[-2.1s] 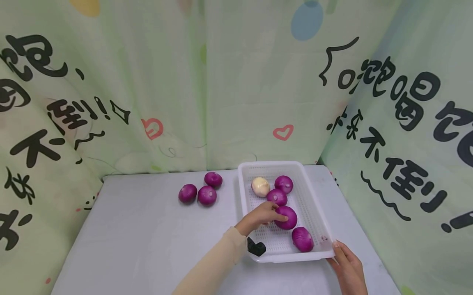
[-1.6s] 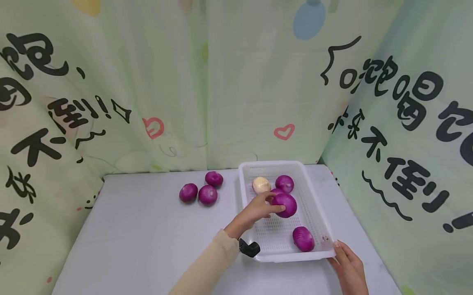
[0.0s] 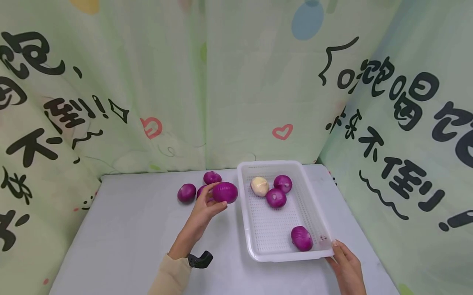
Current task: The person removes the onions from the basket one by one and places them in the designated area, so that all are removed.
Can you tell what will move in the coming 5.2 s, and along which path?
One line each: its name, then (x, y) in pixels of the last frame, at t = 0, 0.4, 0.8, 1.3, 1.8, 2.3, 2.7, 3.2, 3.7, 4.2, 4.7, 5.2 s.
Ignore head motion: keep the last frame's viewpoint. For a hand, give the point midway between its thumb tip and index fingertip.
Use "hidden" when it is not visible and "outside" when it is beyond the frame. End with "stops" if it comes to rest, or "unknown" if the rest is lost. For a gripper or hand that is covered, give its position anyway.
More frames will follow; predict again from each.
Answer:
purple onion: (225, 193) (206, 197) (191, 201) (176, 205) (169, 206) (166, 207) (167, 207) (167, 206) (166, 204) stops
left hand: (230, 191) (212, 197) (195, 200) (181, 204) (174, 206) (171, 207) (172, 207) (171, 206) (168, 201) (166, 200) (165, 199) (163, 193)

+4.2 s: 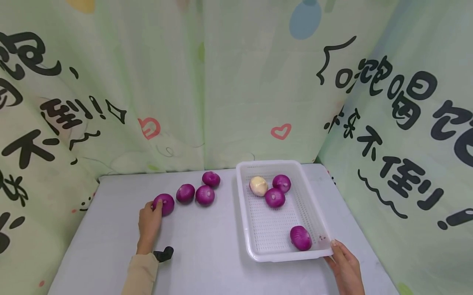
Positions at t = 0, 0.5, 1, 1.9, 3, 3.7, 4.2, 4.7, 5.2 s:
left hand: (165, 200) (163, 200) (162, 194) (212, 184) (288, 214) (299, 220) (304, 224) (308, 228) (311, 228)

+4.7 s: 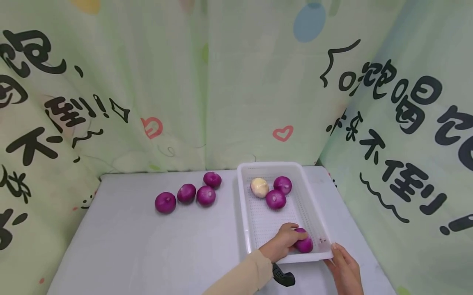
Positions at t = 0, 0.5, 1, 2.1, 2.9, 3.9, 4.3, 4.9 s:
purple onion: (302, 241) (306, 240) (300, 236) (286, 210) (241, 201) (194, 209) (188, 211) (184, 210)
left hand: (308, 230) (312, 231) (306, 225) (288, 198) (245, 195) (203, 205) (197, 207) (195, 207)

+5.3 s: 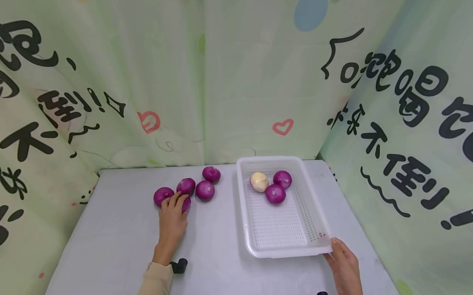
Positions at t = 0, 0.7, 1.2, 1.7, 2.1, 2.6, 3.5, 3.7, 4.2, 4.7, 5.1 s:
left hand: (193, 202) (201, 200) (224, 200) (251, 192) (261, 186) (265, 185) (264, 181) (264, 181) (266, 184) (266, 184) (269, 181)

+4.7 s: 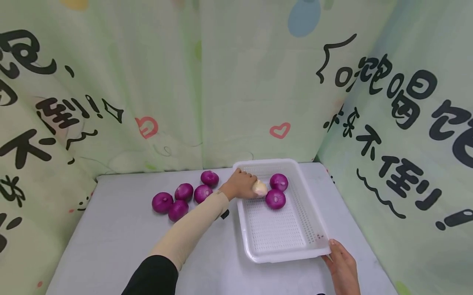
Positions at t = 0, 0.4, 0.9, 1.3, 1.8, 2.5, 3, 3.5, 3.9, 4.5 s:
cream and pale purple onion: (258, 188) (263, 186) (262, 183) (249, 188) (222, 206) (202, 217) (204, 216) (200, 215) (197, 212) (197, 212)
left hand: (264, 187) (267, 184) (264, 182) (249, 186) (226, 203) (209, 217) (207, 220) (199, 213) (199, 211) (202, 210)

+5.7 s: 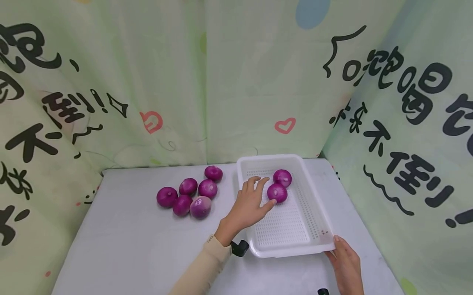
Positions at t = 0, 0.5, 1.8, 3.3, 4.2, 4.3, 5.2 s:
purple onion: (277, 193) (277, 193) (278, 193) (276, 187) (217, 165) (209, 164) (192, 165)
left hand: (277, 188) (284, 178) (283, 187) (284, 186) (223, 160) (217, 160) (200, 160)

